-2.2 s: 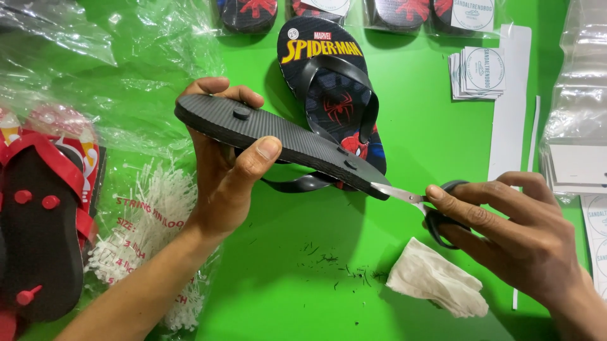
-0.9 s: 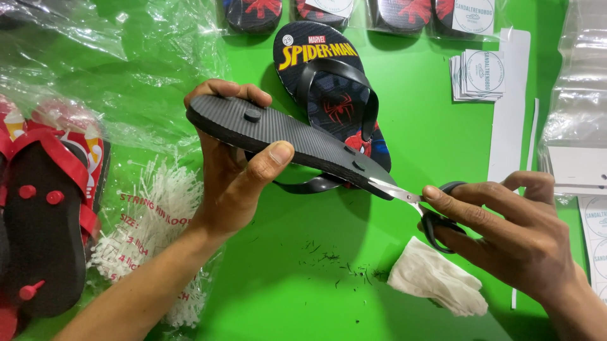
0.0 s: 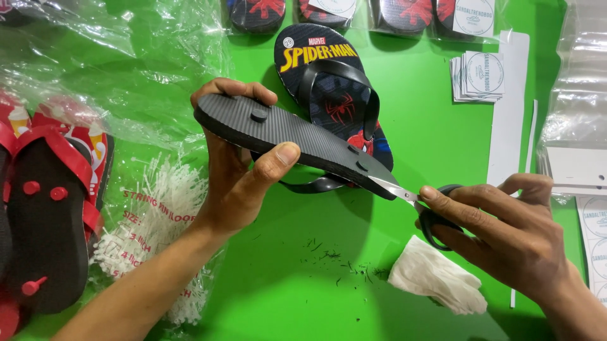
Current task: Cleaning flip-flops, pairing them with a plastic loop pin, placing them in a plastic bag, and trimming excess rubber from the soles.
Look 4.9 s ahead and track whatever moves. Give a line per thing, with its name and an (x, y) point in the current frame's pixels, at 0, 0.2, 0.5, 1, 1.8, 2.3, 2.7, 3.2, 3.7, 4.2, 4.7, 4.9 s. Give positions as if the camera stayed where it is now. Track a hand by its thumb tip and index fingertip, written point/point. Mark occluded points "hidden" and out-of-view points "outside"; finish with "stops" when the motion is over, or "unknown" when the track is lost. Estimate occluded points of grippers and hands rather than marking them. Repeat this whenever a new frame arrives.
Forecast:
black-handled scissors: (419, 205) (418, 205) (415, 203) (414, 203) (411, 197) (408, 195) (407, 194) (404, 191) (404, 191) (400, 187) (396, 187) (395, 186)
right hand: (430, 216)/(429, 194) (428, 218)/(428, 195) (426, 220)/(426, 195) (424, 220)/(424, 195) (424, 215)/(420, 189) (421, 216)/(416, 187) (421, 210)/(413, 185) (421, 212)/(413, 182) (420, 212)/(411, 180) (419, 207)/(409, 179) (411, 210)/(402, 175) (412, 207)/(403, 177)

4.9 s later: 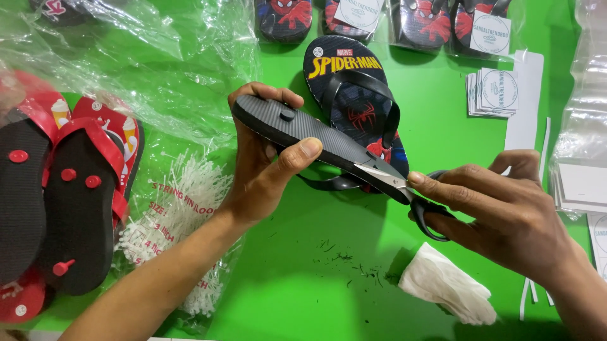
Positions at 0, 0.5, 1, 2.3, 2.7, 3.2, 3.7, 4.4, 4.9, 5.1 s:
black-handled scissors: (411, 191) (411, 189) (405, 188) (402, 186) (402, 187) (400, 185) (401, 184) (400, 183) (420, 174) (468, 154)
left hand: (311, 147)/(275, 103) (310, 147)/(273, 103) (309, 146)/(273, 104) (309, 146)/(275, 104) (308, 145)/(274, 106) (307, 145)/(274, 104) (308, 146)/(273, 106) (307, 147)/(272, 105) (308, 151)/(266, 104) (333, 193)/(259, 127)
right hand: (426, 213)/(419, 183) (424, 213)/(417, 180) (422, 208)/(411, 177) (421, 212)/(409, 176) (420, 213)/(407, 178) (420, 214)/(407, 176) (420, 215)/(408, 178) (418, 213)/(408, 176) (419, 210)/(425, 160) (449, 190)/(454, 143)

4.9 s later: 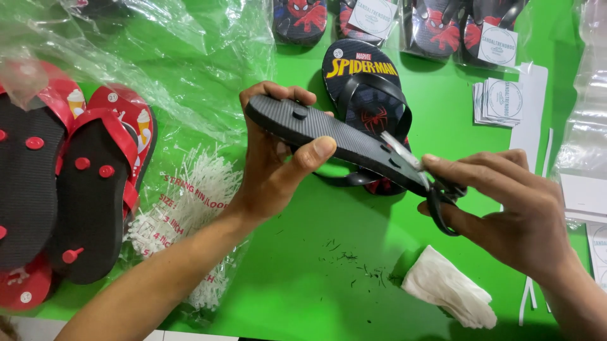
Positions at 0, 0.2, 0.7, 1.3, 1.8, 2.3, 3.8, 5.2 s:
black flip-flop with ribbed sole: (338, 143) (340, 137) (383, 176) (406, 188) (402, 200) (400, 203) stops
black-handled scissors: (429, 176) (476, 158) (448, 163) (429, 189) (490, 211) (487, 212) (486, 215) (479, 217)
left hand: (325, 147)/(286, 100) (350, 187)/(282, 121) (403, 244)/(397, 249) (377, 194)/(372, 161) (359, 200)/(366, 176) (354, 201)/(362, 182) stops
right hand: (426, 211)/(434, 163) (457, 192)/(463, 147) (428, 205)/(435, 154) (441, 206)/(445, 171) (514, 250)/(504, 198) (525, 250)/(502, 197) (526, 245)/(501, 200) (524, 243)/(488, 204)

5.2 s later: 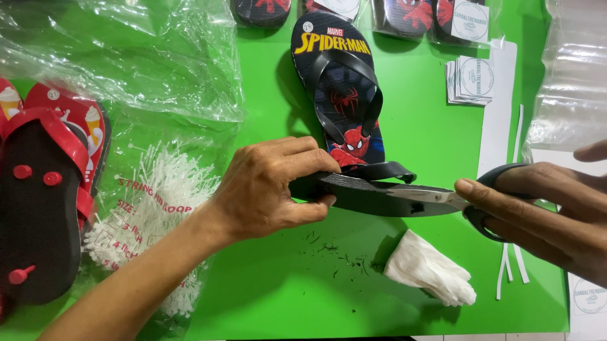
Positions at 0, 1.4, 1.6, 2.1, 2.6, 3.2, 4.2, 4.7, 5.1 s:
black flip-flop with ribbed sole: (375, 194) (376, 196) (374, 196) (374, 196) (374, 199) (374, 197) (400, 182) (396, 182) (389, 171)
black-handled scissors: (455, 199) (452, 198) (450, 200) (444, 199) (450, 202) (439, 198) (512, 144) (499, 139) (503, 134)
left hand: (329, 195)/(333, 174) (330, 199)/(334, 175) (329, 198)/(333, 175) (329, 197)/(332, 176) (329, 200)/(332, 177) (330, 198)/(333, 177) (343, 192)/(343, 167) (330, 178)/(347, 156) (319, 167)/(339, 146)
right hand: (499, 222)/(464, 186) (484, 228)/(461, 180) (482, 229)/(457, 180) (500, 227)/(454, 188) (477, 232)/(454, 182) (494, 229)/(450, 188) (485, 177)/(484, 135) (481, 162)/(475, 136) (486, 155)/(481, 130)

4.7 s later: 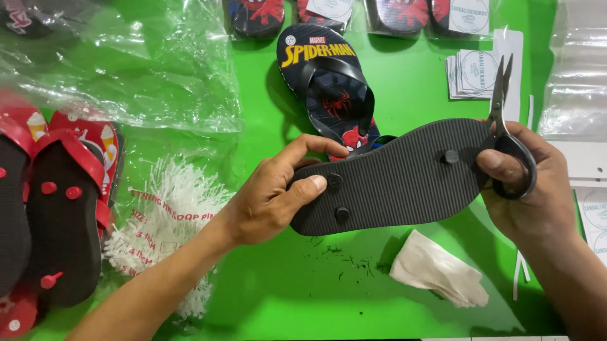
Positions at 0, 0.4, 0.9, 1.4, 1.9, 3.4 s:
black flip-flop with ribbed sole: (395, 182) (387, 171) (361, 136) (363, 129) (354, 131) (345, 144)
black-handled scissors: (502, 133) (506, 128) (488, 153) (404, 202) (398, 224) (403, 217)
left hand: (324, 181)/(342, 159) (313, 170)/(334, 149) (318, 176)/(323, 131) (333, 181)/(322, 138) (331, 180)/(321, 142) (310, 165)/(313, 142)
right hand: (483, 158)/(478, 131) (489, 150)/(484, 124) (457, 195)/(473, 148) (414, 211)/(409, 185) (416, 250)/(402, 208) (409, 247)/(386, 204)

